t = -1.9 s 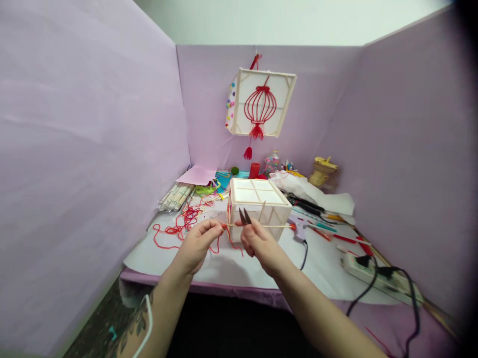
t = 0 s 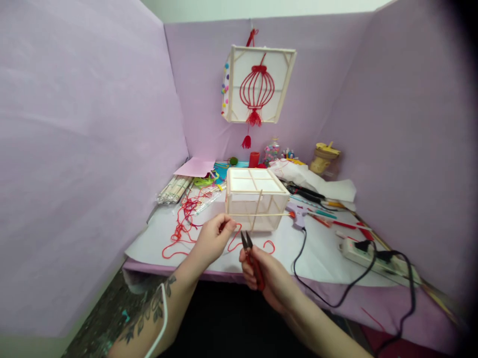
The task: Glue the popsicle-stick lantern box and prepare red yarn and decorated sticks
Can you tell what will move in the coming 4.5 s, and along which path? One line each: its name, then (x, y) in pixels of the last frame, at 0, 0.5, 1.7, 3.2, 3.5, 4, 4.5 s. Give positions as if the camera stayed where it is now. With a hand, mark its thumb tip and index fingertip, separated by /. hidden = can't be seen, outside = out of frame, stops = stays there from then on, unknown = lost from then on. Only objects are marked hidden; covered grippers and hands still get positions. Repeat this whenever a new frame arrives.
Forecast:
red yarn: (236, 229) (239, 236) (237, 238) (243, 247) (244, 244) (225, 237) (234, 231)
red-handled thread snips: (252, 260) (249, 261) (255, 259) (263, 264) (265, 259) (303, 223) hidden
left hand: (236, 221)/(234, 230) (241, 235)/(236, 234) (239, 227)/(237, 235) (244, 240)/(244, 249) (244, 239)/(245, 248) (225, 227)/(227, 236) (226, 224)/(230, 221)
right hand: (251, 243)/(243, 259) (244, 245)/(237, 257) (251, 244)/(244, 258) (257, 245)/(249, 265) (263, 239)/(252, 260) (297, 233)/(288, 229) (246, 226)/(248, 235)

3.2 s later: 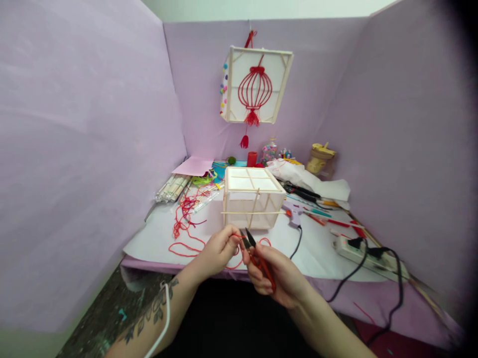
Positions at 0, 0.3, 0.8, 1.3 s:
red yarn: (240, 243) (241, 240) (223, 234) (231, 227)
red-handled thread snips: (259, 259) (261, 254) (298, 219) hidden
left hand: (241, 236)/(241, 245) (241, 235)/(242, 244) (223, 224)/(225, 233) (223, 221)/(227, 219)
right hand: (254, 241)/(245, 260) (259, 235)/(249, 255) (292, 229)/(283, 226) (243, 223)/(245, 232)

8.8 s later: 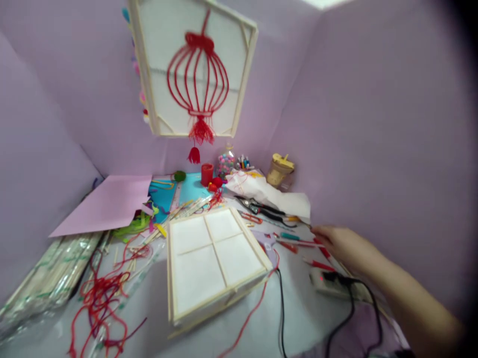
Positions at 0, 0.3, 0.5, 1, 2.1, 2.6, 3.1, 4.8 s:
yellow marker: (293, 219) (293, 219) (290, 214) (286, 204) hidden hidden (277, 164) (235, 210)
white marker cap: hidden hidden hidden (282, 200) hidden hidden (39, 196) hidden

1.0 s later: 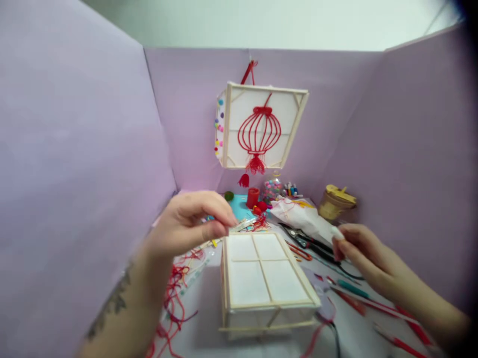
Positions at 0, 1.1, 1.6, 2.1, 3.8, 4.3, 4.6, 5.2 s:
yellow marker: (341, 239) hidden hidden (326, 199) (287, 230) (252, 231) stops
white marker cap: (336, 234) hidden hidden (183, 201) hidden hidden hidden hidden

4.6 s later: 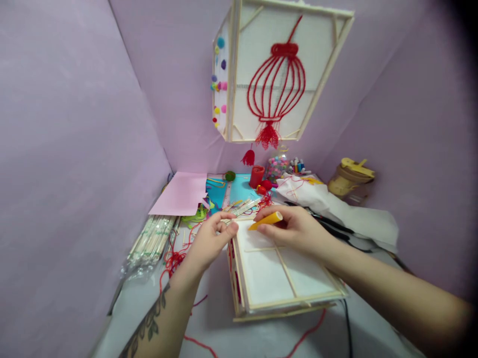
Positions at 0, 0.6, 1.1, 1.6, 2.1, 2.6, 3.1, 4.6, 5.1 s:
yellow marker: (267, 221) (265, 221) (264, 221) (268, 220) (270, 219) (270, 219) (267, 220) (265, 229) (274, 229)
right hand: (259, 227)/(255, 225) (258, 227)/(256, 228) (257, 228)/(255, 229) (262, 226)/(260, 228) (264, 225)/(263, 227) (264, 225)/(263, 227) (261, 226)/(260, 227) (259, 238)/(255, 237) (269, 236)/(265, 236)

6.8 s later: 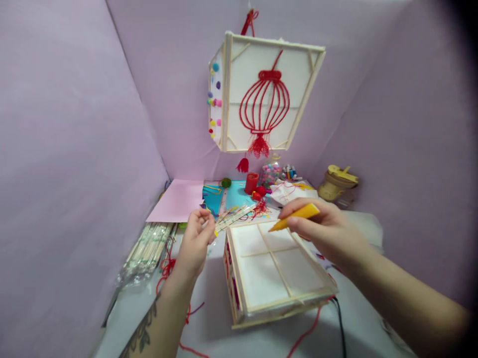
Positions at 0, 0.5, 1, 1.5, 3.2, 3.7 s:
yellow marker: (294, 217) (331, 327) outside (393, 260) hidden hidden
white marker cap: hidden (246, 272) outside hidden hidden hidden
teal-handled craft tool: hidden hidden (353, 263) (353, 263) (353, 263) (348, 250)
left hand: (219, 219)/(211, 215) (240, 274)/(242, 265) outside/(296, 357) (270, 355)/(273, 309) unknown
right hand: (283, 221)/(282, 220) (309, 320)/(310, 318) outside (381, 271)/(375, 269) (351, 260)/(343, 257) (354, 250)/(342, 244)

